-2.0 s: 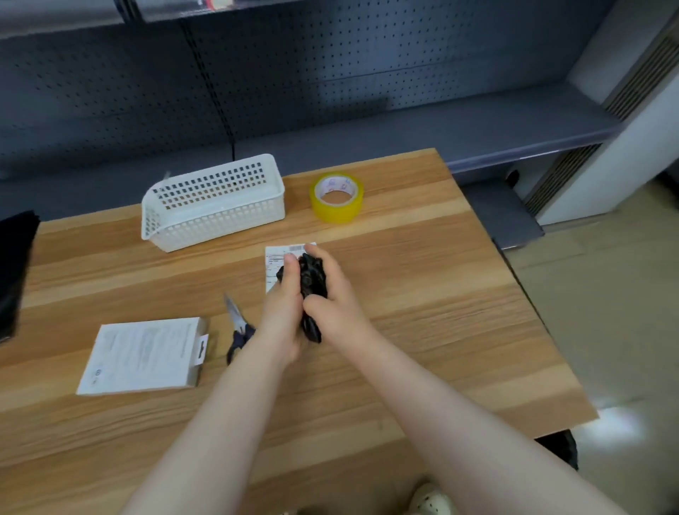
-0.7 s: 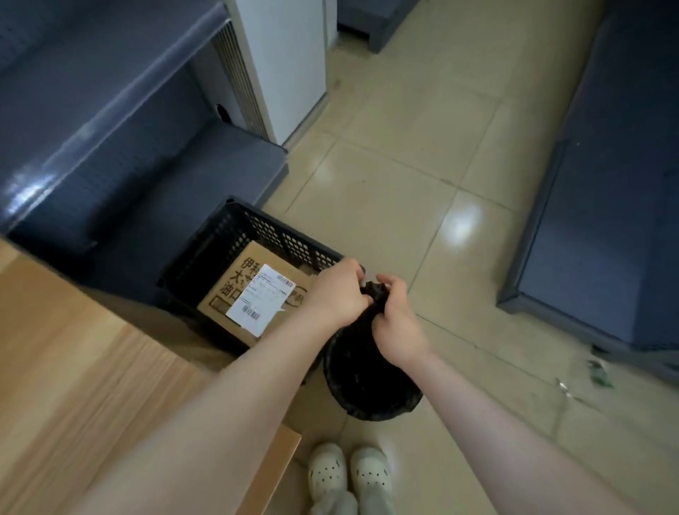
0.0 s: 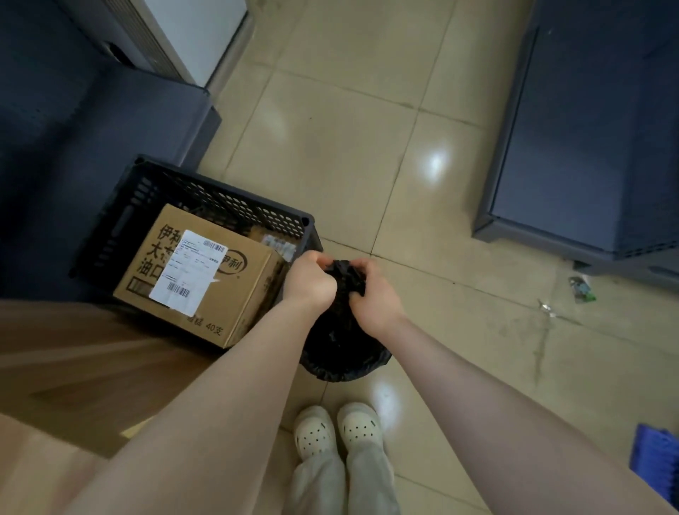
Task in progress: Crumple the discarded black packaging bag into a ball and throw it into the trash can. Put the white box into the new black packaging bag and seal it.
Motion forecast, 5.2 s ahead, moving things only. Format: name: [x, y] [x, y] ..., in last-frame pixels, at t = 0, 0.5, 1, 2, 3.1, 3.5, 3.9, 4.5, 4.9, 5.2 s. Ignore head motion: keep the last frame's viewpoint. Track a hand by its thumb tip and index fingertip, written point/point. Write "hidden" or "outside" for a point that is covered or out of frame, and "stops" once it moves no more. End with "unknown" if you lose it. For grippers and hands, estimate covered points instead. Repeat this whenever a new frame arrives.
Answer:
crumpled black plastic bag: [345, 279] [342, 300] hidden hidden hidden hidden hidden hidden hidden hidden
left hand: [325, 282]/[330, 256] [316, 300]/[323, 268] [326, 299]/[326, 268] outside unknown
right hand: [357, 292]/[351, 260] [336, 305]/[356, 274] [338, 290]/[349, 268] unknown

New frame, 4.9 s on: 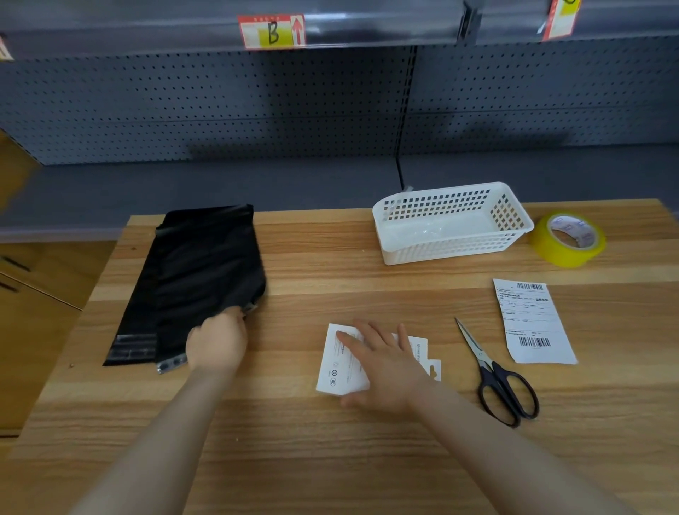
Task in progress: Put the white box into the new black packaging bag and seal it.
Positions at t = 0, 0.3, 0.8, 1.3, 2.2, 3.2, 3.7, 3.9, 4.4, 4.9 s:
flat white box: [363, 360] [363, 360] [363, 360] [363, 360] [363, 360] [440, 307] [413, 348] [411, 350] [407, 358] [409, 357]
black mailer bag: [207, 281] [214, 291] [221, 306] [256, 342] [305, 338] [291, 337] [287, 342] [285, 340] [287, 344] [294, 353]
left hand: [231, 314]/[237, 323] [249, 314]/[244, 315] [227, 335]/[228, 332] [298, 373]/[300, 343] [327, 373]/[338, 354] [369, 358]/[361, 330] [349, 365]/[342, 355] [337, 365]/[340, 357] [335, 352]/[333, 350] [347, 358]/[347, 352]
right hand: [339, 394]/[339, 322] [312, 355]/[317, 315] [266, 365]/[270, 337] [318, 352]/[307, 352] [406, 358]/[411, 345] [452, 364]/[487, 339] [440, 402]/[464, 363] [440, 405]/[461, 363] [441, 420]/[460, 374] [439, 421]/[461, 373]

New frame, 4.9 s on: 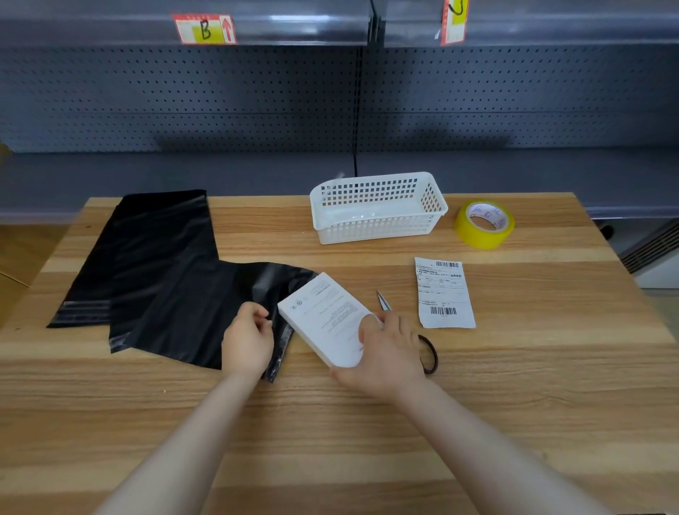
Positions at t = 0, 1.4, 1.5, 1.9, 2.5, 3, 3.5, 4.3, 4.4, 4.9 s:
flat white box: [329, 322] [326, 341] [327, 342] hidden hidden hidden hidden hidden hidden hidden
black mailer bag: [217, 313] [269, 319] [270, 322] [272, 313] [265, 314] [281, 327] [280, 328] [282, 336] [280, 337] [275, 338]
left hand: [264, 318]/[266, 312] [305, 329]/[305, 324] [304, 327]/[306, 322] [315, 331]/[325, 306] [292, 325]/[274, 296] [286, 340]/[290, 313] [278, 370]/[238, 316] [241, 402]/[242, 411] [237, 402]/[242, 410] [234, 406]/[242, 414]
right hand: [332, 365]/[361, 329] [313, 368]/[331, 336] [333, 343]/[347, 333] [332, 350]/[322, 327] [327, 327]/[324, 337] [322, 328]/[312, 306] [309, 365]/[333, 307] [245, 420]/[244, 396] [242, 419]/[237, 396] [232, 421]/[230, 414]

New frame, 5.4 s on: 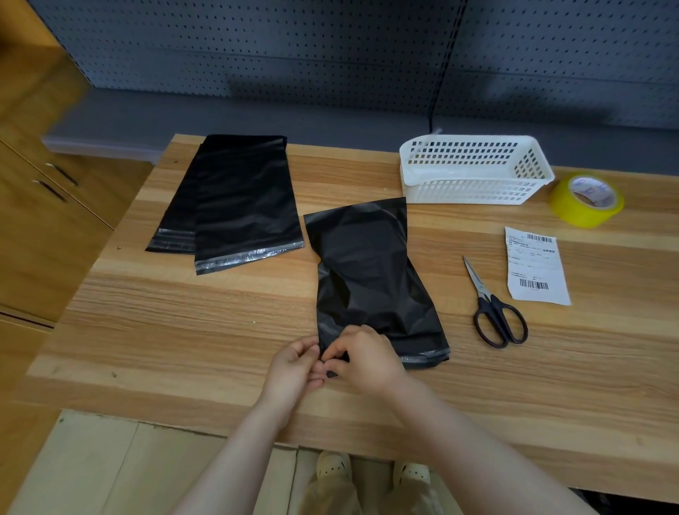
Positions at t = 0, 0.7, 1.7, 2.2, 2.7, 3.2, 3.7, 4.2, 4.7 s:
clear adhesive liner strip: [414, 359] [416, 359] [435, 350] [443, 346] hidden hidden hidden hidden hidden
left hand: [317, 345]/[324, 337] [321, 354]/[329, 342] [320, 353]/[319, 338] [318, 353]/[324, 344] [318, 353]/[330, 346] [315, 363]/[336, 348] [321, 342]/[325, 345] [318, 333]/[323, 341] [315, 331]/[321, 338]
right hand: [322, 358]/[317, 354] [332, 353]/[334, 355] [428, 360]/[434, 354] [477, 351]/[452, 350] [453, 328]/[457, 330] [456, 336]/[426, 333] [436, 333]/[425, 325] [439, 317]/[433, 326] [435, 312]/[431, 325]

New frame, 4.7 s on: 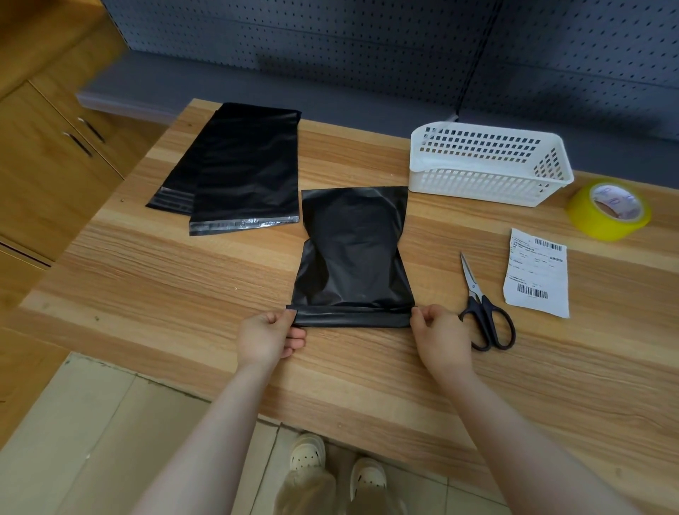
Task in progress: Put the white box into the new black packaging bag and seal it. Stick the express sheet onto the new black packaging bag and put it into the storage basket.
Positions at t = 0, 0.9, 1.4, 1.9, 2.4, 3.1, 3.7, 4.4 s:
black mailer bag: [353, 258] [352, 260] [350, 258] [350, 256] [348, 248] [343, 247] [350, 238] [350, 238]
clear adhesive liner strip: hidden hidden hidden hidden hidden hidden [373, 245] [464, 154]
left hand: [292, 305]/[297, 313] [290, 300]/[295, 324] [328, 315]/[319, 316] [341, 321]/[350, 297] [339, 321]/[350, 305] [316, 282]/[322, 299] [374, 244]/[377, 240] [456, 144]/[463, 138]
right hand: [417, 303]/[413, 317] [415, 297]/[413, 326] [364, 303]/[373, 300] [363, 328]/[358, 304] [379, 301]/[387, 295] [394, 279]/[411, 275] [379, 235]/[373, 216] [486, 142]/[478, 136]

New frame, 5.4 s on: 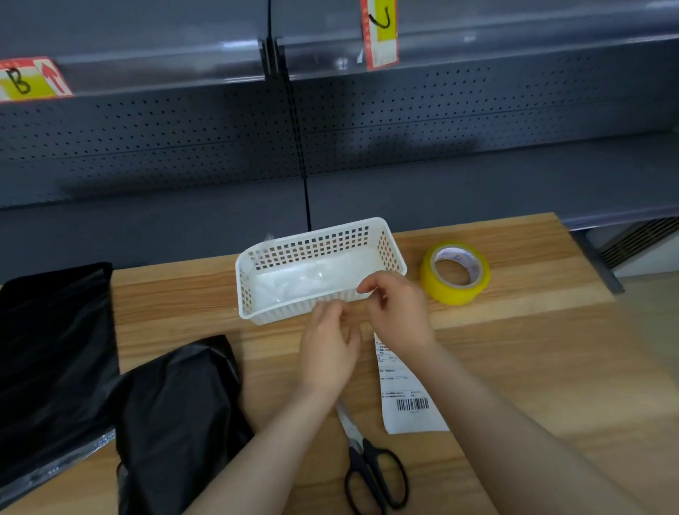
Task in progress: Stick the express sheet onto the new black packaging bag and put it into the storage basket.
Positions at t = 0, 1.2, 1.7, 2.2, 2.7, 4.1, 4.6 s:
white express label sheet: [404, 387] [351, 377] [203, 430] [180, 437] [185, 436] [181, 439] [173, 452]
left hand: [355, 321]/[354, 309] [328, 352]/[319, 335] [169, 415]/[178, 401] [145, 442]/[146, 415] [145, 446]/[147, 418] [164, 437]/[161, 389] [166, 466]/[141, 402]
right hand: [377, 293]/[359, 289] [375, 327]/[361, 324] [227, 380]/[206, 387] [188, 410]/[175, 373] [187, 407]/[181, 367] [153, 455]/[174, 378] [148, 509]/[175, 393]

